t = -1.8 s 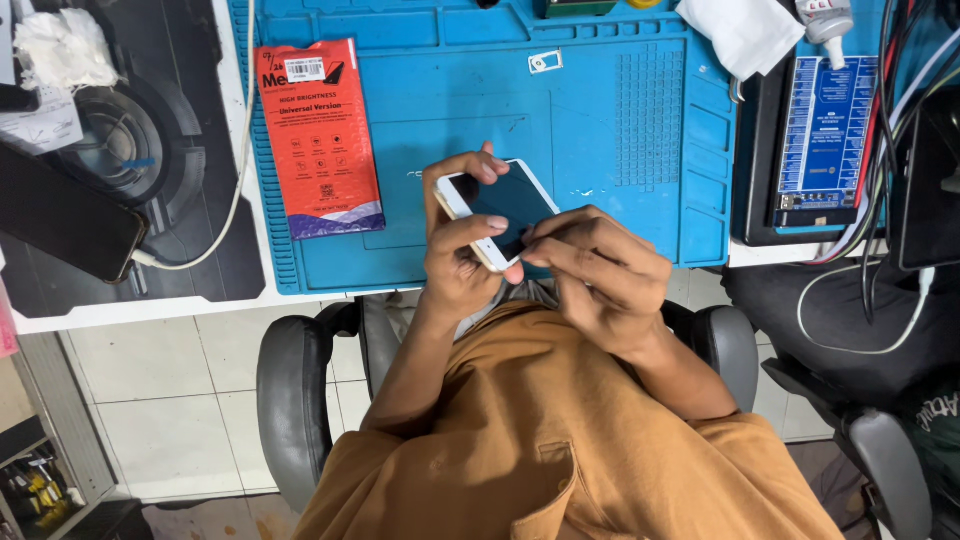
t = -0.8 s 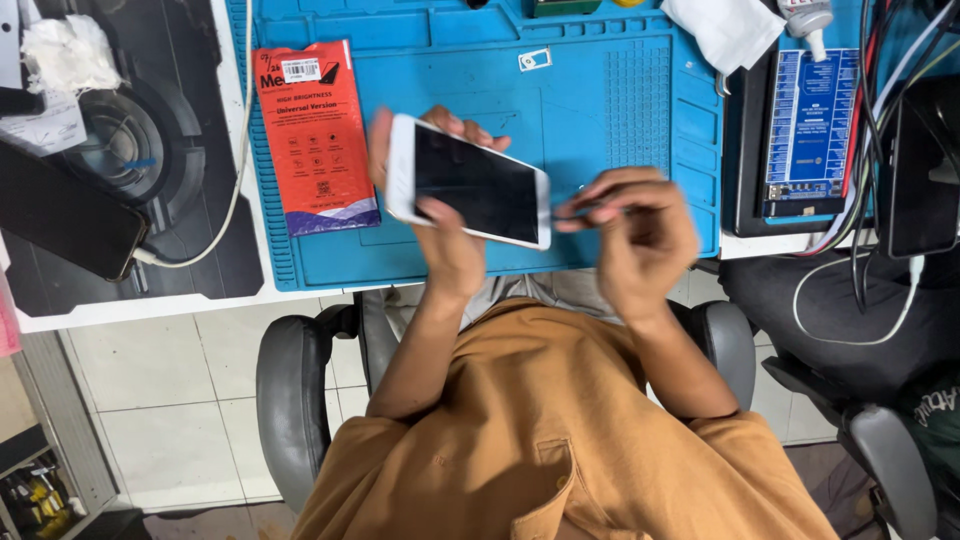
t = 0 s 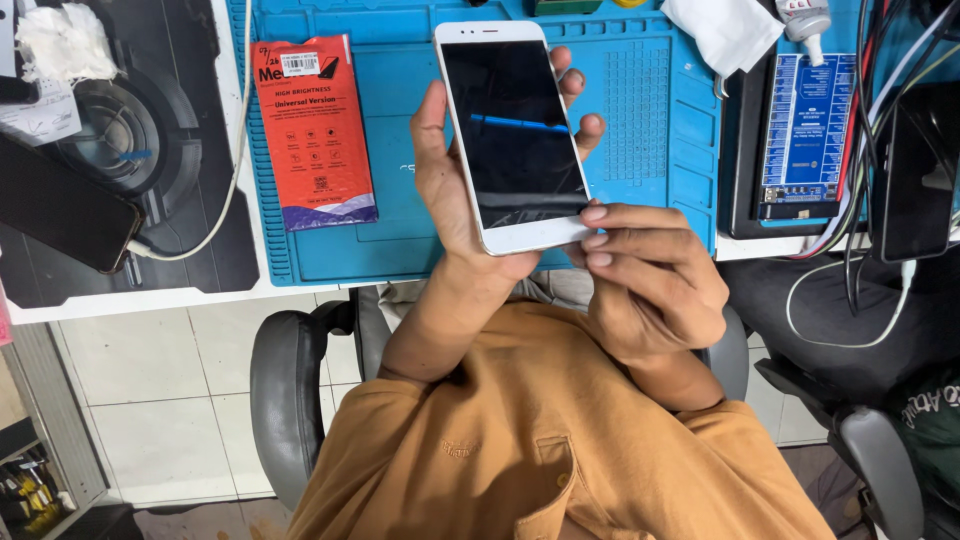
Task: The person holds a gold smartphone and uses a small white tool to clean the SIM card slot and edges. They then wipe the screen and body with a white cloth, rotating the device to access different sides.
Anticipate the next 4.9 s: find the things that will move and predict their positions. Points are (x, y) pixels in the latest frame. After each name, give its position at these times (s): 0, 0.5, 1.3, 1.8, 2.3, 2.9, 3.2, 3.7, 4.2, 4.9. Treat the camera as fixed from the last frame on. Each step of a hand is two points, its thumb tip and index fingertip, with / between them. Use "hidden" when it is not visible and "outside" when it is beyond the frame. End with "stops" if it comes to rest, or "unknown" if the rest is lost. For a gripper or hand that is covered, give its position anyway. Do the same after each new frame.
white and gold smartphone: (514, 135) (513, 137) (487, 116) (506, 112) (508, 122) (511, 119) (506, 119) (470, 119) (479, 121) (439, 122)
small thin pry tool: (581, 249) (571, 258) (547, 242) (550, 240) (533, 262) hidden hidden hidden (511, 265) (509, 269)
left hand: (428, 88)/(527, 59) (424, 90)/(519, 61) (421, 89)/(509, 63) (436, 82)/(520, 57) (431, 91)/(528, 60) (445, 96)/(535, 72) (435, 94)/(529, 57) (400, 102)/(495, 55) (409, 105)/(500, 61) (384, 144)/(456, 60)
right hand: (579, 231)/(601, 252) (577, 244)/(585, 264) (568, 247)/(562, 245) (573, 255)/(558, 239) (540, 268)/(540, 259) (540, 257)/(529, 244) (528, 269)/(520, 255) (532, 249)/(518, 232) (532, 260)/(532, 260) (524, 278)/(515, 268)

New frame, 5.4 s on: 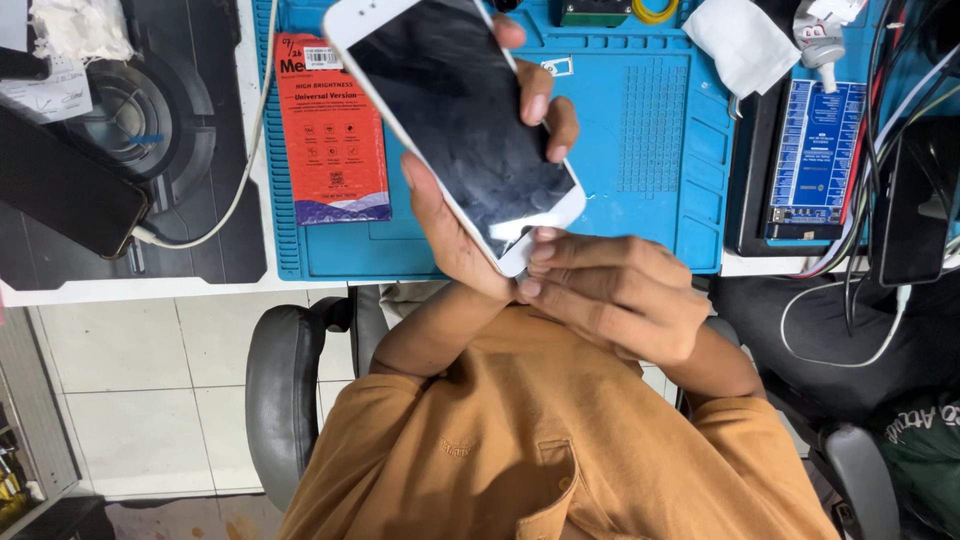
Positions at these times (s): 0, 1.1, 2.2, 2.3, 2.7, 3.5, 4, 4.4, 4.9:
white and gold smartphone: (454, 120) (537, 168) (585, 179) (586, 178) (582, 178) (584, 172) (572, 177) stops
small thin pry tool: (523, 278) (642, 173) (607, 176) (605, 181) (603, 172) (604, 175) (581, 185) (603, 180) (631, 174)
left hand: (404, 170)/(475, 51) (528, 207)/(550, 206) (600, 201)/(557, 159) (600, 199)/(558, 161) (598, 193)/(559, 163) (598, 179)/(577, 152) (573, 169)/(561, 157) (575, 171)/(564, 156) (592, 175)/(581, 158)
right hand: (538, 287)/(530, 274) (594, 191)/(636, 178) (610, 175)/(621, 165) (614, 169)/(622, 163) (628, 159)/(629, 151) (621, 178)/(614, 172) (577, 189)/(588, 188) (580, 187)/(590, 188) (576, 181)/(591, 182)

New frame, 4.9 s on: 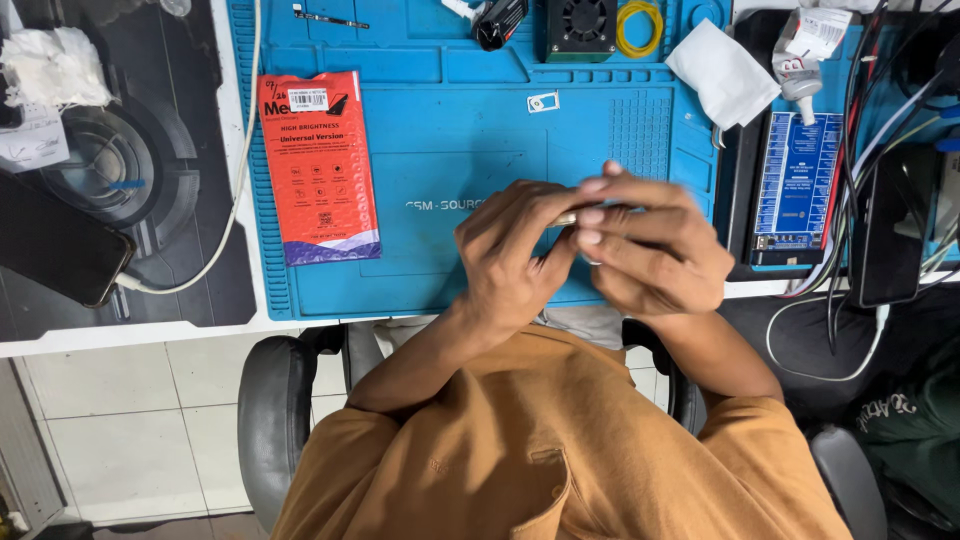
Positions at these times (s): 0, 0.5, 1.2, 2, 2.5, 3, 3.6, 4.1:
white and gold smartphone: (567, 219) (566, 226) (569, 225) (593, 203) (563, 212) (538, 207) (525, 224) (507, 242)
small thin pry tool: (629, 217) (657, 211) (651, 222) (678, 209) (623, 215) (594, 224) (558, 237) (523, 249)
left hand: (589, 214)/(580, 202) (628, 212)/(635, 195) (624, 206)/(637, 189) (616, 223)/(598, 193) (578, 226)/(564, 202) (558, 217)/(561, 167) (516, 230)/(503, 210) (513, 251)/(504, 217)
right hand: (576, 227)/(591, 230) (661, 223)/(655, 216) (659, 216)/(673, 237) (693, 205)/(703, 204) (623, 219)/(626, 217) (567, 216)/(573, 214) (553, 229)/(568, 234) (521, 251)/(536, 252)

